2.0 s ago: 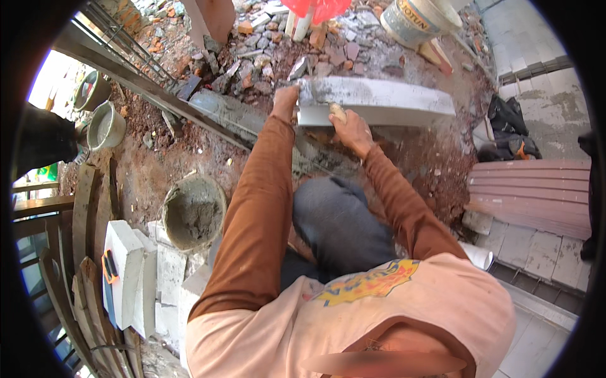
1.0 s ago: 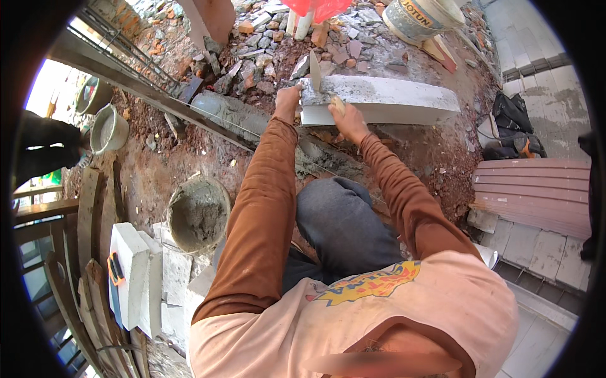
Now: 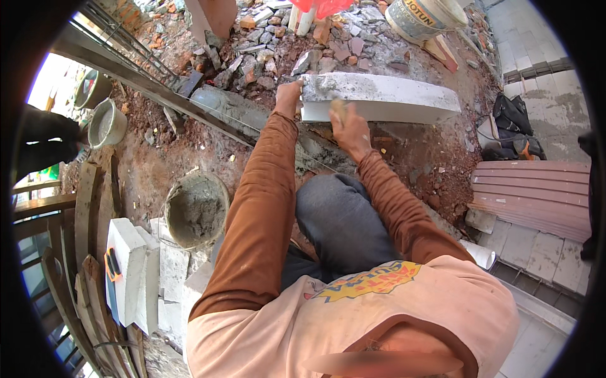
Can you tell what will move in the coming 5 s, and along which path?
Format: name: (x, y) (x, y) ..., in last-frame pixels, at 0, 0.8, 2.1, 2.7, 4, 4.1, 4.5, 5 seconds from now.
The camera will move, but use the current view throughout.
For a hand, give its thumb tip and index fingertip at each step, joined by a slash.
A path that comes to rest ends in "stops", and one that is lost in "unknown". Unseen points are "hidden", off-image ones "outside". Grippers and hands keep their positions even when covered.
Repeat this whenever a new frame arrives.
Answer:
wooden-handled trowel: (325, 93) (321, 108) (318, 84) (325, 89) (328, 83) (331, 67) (330, 89) (343, 84)
right hand: (332, 111)/(345, 115) (334, 124)/(347, 125) (328, 96)/(342, 100) (341, 112)/(349, 116) (339, 97)/(348, 106) (342, 91)/(350, 103) (340, 101)/(350, 105) (345, 107)/(353, 110)

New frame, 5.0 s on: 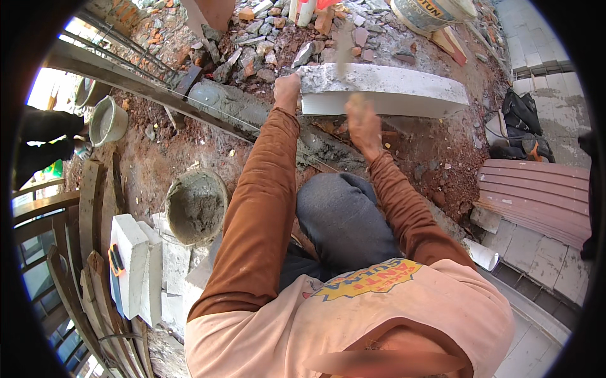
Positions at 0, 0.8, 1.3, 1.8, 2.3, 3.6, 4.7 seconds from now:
white concrete block: (383, 89) (385, 89) (383, 90) (373, 83) (384, 94) stops
wooden-handled trowel: (344, 77) (330, 84) (358, 77) (392, 88) (343, 100) (341, 84) (331, 66)
left hand: (295, 75)/(289, 84) (297, 73)/(289, 83) (296, 67)/(301, 65) (282, 49)/(292, 61) (297, 79)/(301, 86) (306, 83)/(307, 83) (307, 84)/(306, 78)
right hand: (346, 101)/(355, 104) (341, 102)/(351, 108) (358, 101)/(373, 99) (389, 119)/(394, 120) (357, 124)/(366, 121) (361, 116)/(373, 114) (349, 88)/(359, 93)

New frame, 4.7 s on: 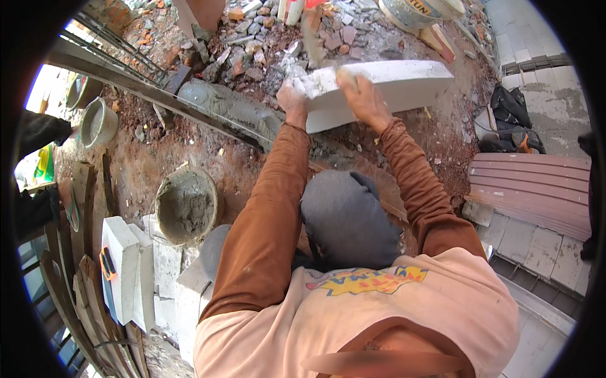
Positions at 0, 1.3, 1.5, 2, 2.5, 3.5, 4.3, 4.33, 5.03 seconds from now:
wooden-handled trowel: (319, 62) (317, 61) (324, 71) (328, 70) (328, 69) (360, 46) (315, 68) (316, 76) (326, 49)
right hand: (337, 83)/(347, 89) (337, 76)/(354, 80) (338, 75)/(354, 84) (343, 72)/(357, 83) (343, 73)/(358, 83) (353, 81)/(364, 86) (338, 98)/(355, 97) (339, 98)/(355, 97) (346, 74)/(362, 79)

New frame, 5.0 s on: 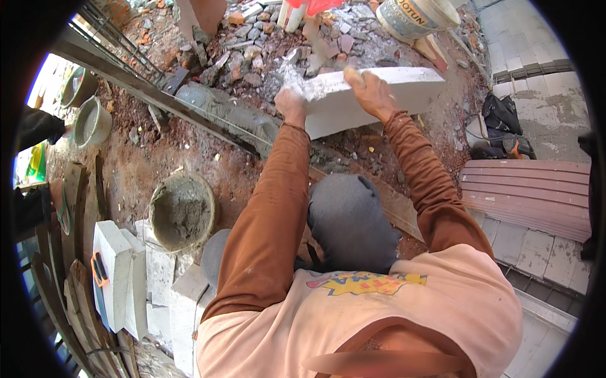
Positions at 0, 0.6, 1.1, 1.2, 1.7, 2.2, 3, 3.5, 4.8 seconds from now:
wooden-handled trowel: (327, 58) (347, 65) (337, 52) (331, 86) (322, 65) (318, 77) (325, 82) (333, 81) (312, 72)
right hand: (346, 83)/(360, 88) (357, 95)/(367, 100) (353, 83)/(364, 83) (346, 91)/(359, 98) (339, 78)/(355, 67) (332, 82)/(348, 76) (336, 85)/(356, 90) (348, 98)/(367, 100) (335, 91)/(353, 80)

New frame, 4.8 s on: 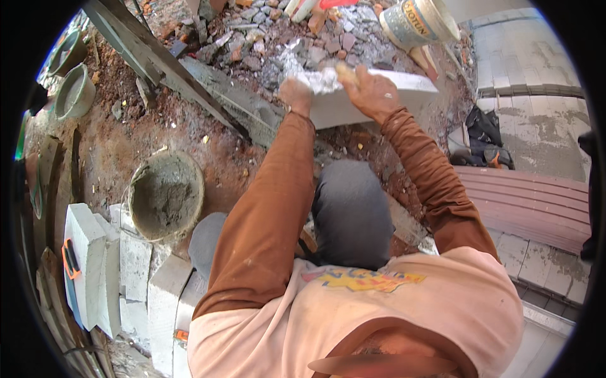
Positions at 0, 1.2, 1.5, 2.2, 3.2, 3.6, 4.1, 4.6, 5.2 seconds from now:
wooden-handled trowel: (323, 62) (329, 76) (327, 75) (349, 52) (322, 85) (323, 52) (317, 72) (320, 86) (323, 90)
right hand: (343, 84)/(360, 76) (340, 86)/(358, 85) (340, 80)/(357, 80) (360, 82)/(371, 88) (336, 92)/(351, 91) (339, 69)/(351, 71) (332, 76)/(348, 84) (333, 99)/(340, 115) (344, 104)/(355, 108)

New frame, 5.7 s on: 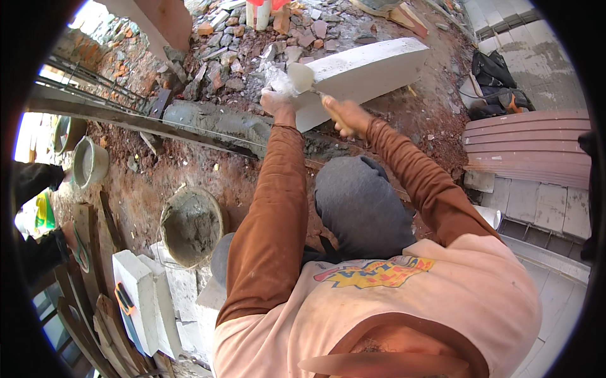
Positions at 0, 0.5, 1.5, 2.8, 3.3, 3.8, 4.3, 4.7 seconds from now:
wooden-handled trowel: (310, 86) (301, 77) (314, 61) (300, 63) (292, 71) (289, 75) (305, 73) (283, 61)
right hand: (327, 94)/(332, 113) (318, 85)/(328, 105) (323, 99)/(337, 102) (325, 86)/(341, 88) (317, 72)/(334, 62) (305, 73)/(321, 58) (318, 73)/(330, 61) (310, 69)/(329, 58)

